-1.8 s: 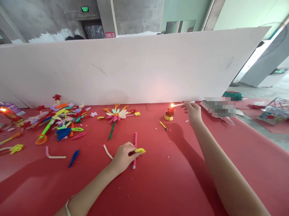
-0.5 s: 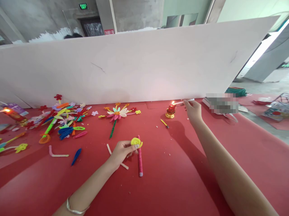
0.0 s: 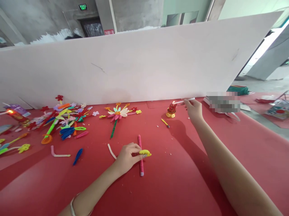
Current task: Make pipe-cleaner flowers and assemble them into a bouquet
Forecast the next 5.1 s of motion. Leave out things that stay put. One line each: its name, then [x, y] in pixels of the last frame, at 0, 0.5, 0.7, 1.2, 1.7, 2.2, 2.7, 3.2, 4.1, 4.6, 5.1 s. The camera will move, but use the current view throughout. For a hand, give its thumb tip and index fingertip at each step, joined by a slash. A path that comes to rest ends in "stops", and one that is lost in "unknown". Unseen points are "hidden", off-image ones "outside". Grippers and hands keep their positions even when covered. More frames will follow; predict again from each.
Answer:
yellow pipe-cleaner spiral: [145, 153] [144, 151] [142, 148] [143, 150] [144, 153] [145, 155] [146, 158] stops
pink wrapped stem: [141, 157] [141, 157] [141, 157] [141, 157] [141, 157] [141, 157] [149, 151] stops
translucent glue stick: [184, 101] [185, 101] [186, 100] [184, 101] [184, 101] [184, 101] [175, 119] [162, 134] [159, 136] [158, 137] [162, 133]
left hand: [146, 155]/[148, 154] [145, 153]/[147, 153] [145, 151]/[145, 152] [145, 152]/[147, 153] [147, 156]/[148, 156] [147, 157]/[149, 156] [148, 160]/[148, 162] [148, 160]/[148, 163] [148, 158]/[150, 161] stops
right hand: [185, 100]/[182, 100] [186, 100]/[182, 99] [187, 100]/[183, 99] [185, 100]/[181, 100] [185, 100]/[182, 100] [185, 100]/[182, 100] [174, 115]/[175, 120] [157, 133]/[160, 133] [154, 137]/[158, 141] [155, 138]/[158, 143] [158, 134]/[160, 138]

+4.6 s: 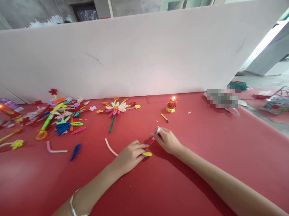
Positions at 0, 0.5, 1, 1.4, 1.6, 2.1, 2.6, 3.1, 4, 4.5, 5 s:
yellow pipe-cleaner spiral: [147, 154] [147, 154] [138, 139] [140, 140] [141, 142] [146, 138] [153, 138] [154, 136] [157, 135] [158, 130] [156, 133]
pink wrapped stem: [149, 145] [149, 145] [141, 156] [141, 156] [141, 156] [141, 156] [141, 156] [141, 156] [141, 156] [146, 160] [152, 162]
translucent glue stick: [157, 132] [161, 128] [158, 133] [157, 137] [157, 137] [164, 131] [169, 130] [173, 129] [174, 130] [175, 130] [172, 133]
left hand: [147, 154]/[150, 155] [147, 154]/[150, 157] [143, 142]/[143, 144] [144, 143]/[143, 148] [145, 145]/[145, 149] [150, 143]/[149, 144] [154, 143]/[153, 144] [155, 141]/[154, 142] [157, 140]/[155, 141] [152, 149]/[149, 147] [155, 136]/[153, 139]
right hand: [154, 133]/[157, 138] [158, 129]/[160, 134] [156, 136]/[151, 136] [147, 144]/[154, 143] [147, 145]/[156, 143] [154, 141]/[164, 136] [160, 140]/[172, 134] [161, 135]/[174, 132] [162, 139]/[176, 135] [162, 132]/[176, 133] [159, 136]/[173, 137]

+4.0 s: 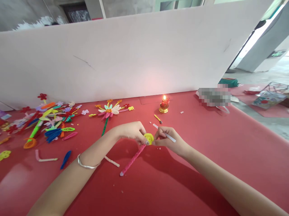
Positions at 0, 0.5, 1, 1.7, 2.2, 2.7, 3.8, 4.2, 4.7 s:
yellow pipe-cleaner spiral: [149, 139] [150, 133] [148, 136] [149, 138] [148, 140] stops
pink wrapped stem: [134, 159] [139, 164] [144, 167] [144, 167] [144, 168] stops
translucent glue stick: [165, 133] [167, 132] [164, 136] [161, 133] [160, 135] [160, 136] [158, 155] stops
left hand: [149, 144]/[147, 145] [145, 152]/[142, 151] [147, 139]/[146, 142] [149, 140]/[147, 145] [148, 142]/[146, 146] [149, 142]/[145, 147] [148, 145]/[147, 148] stops
right hand: [153, 142]/[168, 137] [154, 135]/[168, 136] [151, 140]/[165, 140] [150, 138]/[161, 137] [150, 141]/[160, 139] [153, 141]/[157, 141] [157, 155]/[158, 164] stops

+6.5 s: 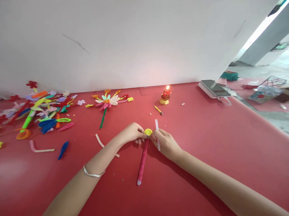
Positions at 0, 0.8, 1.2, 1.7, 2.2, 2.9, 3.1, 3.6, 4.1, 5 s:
yellow pipe-cleaner spiral: [148, 132] [148, 133] [147, 133] [152, 133] [148, 136] stops
pink wrapped stem: [143, 160] [143, 160] [141, 160] [138, 154] [140, 146] [145, 141] stops
translucent glue stick: [158, 134] [161, 131] [167, 126] [167, 126] [161, 132] [158, 136] [158, 135] [158, 135] [172, 124] [180, 84]
left hand: [151, 137]/[145, 140] [152, 138]/[143, 140] [150, 144]/[136, 149] [143, 144]/[137, 154] [141, 148]/[141, 145] [141, 145]/[140, 147] [141, 144]/[139, 147] [136, 149]/[143, 141] [135, 150]/[143, 139] [133, 156]/[142, 139]
right hand: [155, 138]/[158, 142] [156, 135]/[159, 138] [161, 132]/[164, 130] [159, 130]/[163, 130] [156, 137]/[159, 139] [154, 138]/[156, 144] [154, 139]/[155, 143] [155, 139]/[158, 142] [168, 121]/[161, 124] [181, 80]/[186, 84]

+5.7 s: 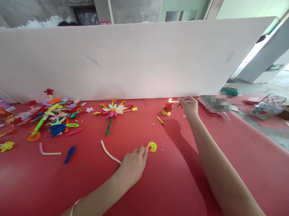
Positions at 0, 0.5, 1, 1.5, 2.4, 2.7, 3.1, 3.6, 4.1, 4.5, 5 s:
yellow pipe-cleaner spiral: [152, 146] [152, 146] [152, 146] [152, 147] [152, 155] stops
pink wrapped stem: [149, 149] [149, 149] [149, 149] [150, 149] [135, 147] [135, 150] stops
translucent glue stick: [180, 101] [179, 102] [179, 101] [180, 102] [170, 146] [166, 148] stops
left hand: [137, 163]/[146, 149] [136, 163]/[146, 148] [135, 163]/[146, 149] [136, 164]/[146, 149] [142, 153]/[147, 151] [148, 153]/[144, 156] stops
right hand: [179, 99]/[182, 102] [178, 99]/[180, 102] [178, 99]/[181, 102] [178, 100]/[179, 101] [161, 146]/[162, 148] [157, 153]/[158, 154] [156, 153]/[157, 156] [158, 154]/[160, 157] [159, 154]/[162, 156] [159, 155]/[162, 157] [157, 156]/[164, 156]

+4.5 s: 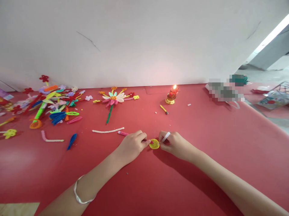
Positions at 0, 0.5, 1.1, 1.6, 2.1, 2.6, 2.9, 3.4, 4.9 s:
yellow pipe-cleaner spiral: [154, 144] [154, 144] [154, 144] [154, 144] [152, 144] [147, 134] [149, 136] [150, 137] [154, 126]
pink wrapped stem: [135, 138] [135, 138] [135, 138] [135, 138] [133, 141] [133, 151] [135, 156] [136, 157] [140, 154]
translucent glue stick: [165, 137] [166, 137] [174, 135] [179, 136] [166, 136] [162, 127] [161, 131] [161, 132] [168, 126]
left hand: [150, 141]/[146, 144] [150, 141]/[145, 144] [149, 142]/[149, 143] [146, 143]/[148, 141] [145, 142]/[143, 142] [141, 135]/[139, 141] [143, 144]/[139, 148] [144, 144]/[139, 148] [148, 135]/[146, 146]
right hand: [160, 143]/[164, 145] [158, 144]/[165, 144] [169, 142]/[170, 142] [166, 135]/[170, 138] [167, 136]/[161, 138] [167, 128]/[162, 129] [163, 131]/[164, 134] [163, 132]/[161, 131] [167, 126]/[169, 130]

